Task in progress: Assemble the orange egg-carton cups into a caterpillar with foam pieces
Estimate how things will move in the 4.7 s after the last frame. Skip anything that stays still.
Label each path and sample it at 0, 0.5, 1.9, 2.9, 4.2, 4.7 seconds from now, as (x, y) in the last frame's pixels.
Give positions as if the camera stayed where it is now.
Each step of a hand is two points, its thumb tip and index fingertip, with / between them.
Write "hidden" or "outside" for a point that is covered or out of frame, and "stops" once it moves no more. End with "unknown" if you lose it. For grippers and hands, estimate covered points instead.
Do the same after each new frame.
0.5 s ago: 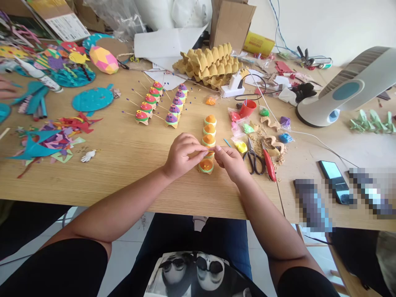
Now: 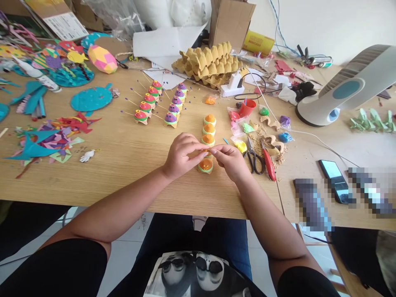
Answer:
right hand: (210, 150)/(209, 153) (216, 145)/(219, 155) (210, 148)/(209, 159) (211, 148)/(209, 154) (213, 146)/(211, 158) (210, 150)/(210, 154)

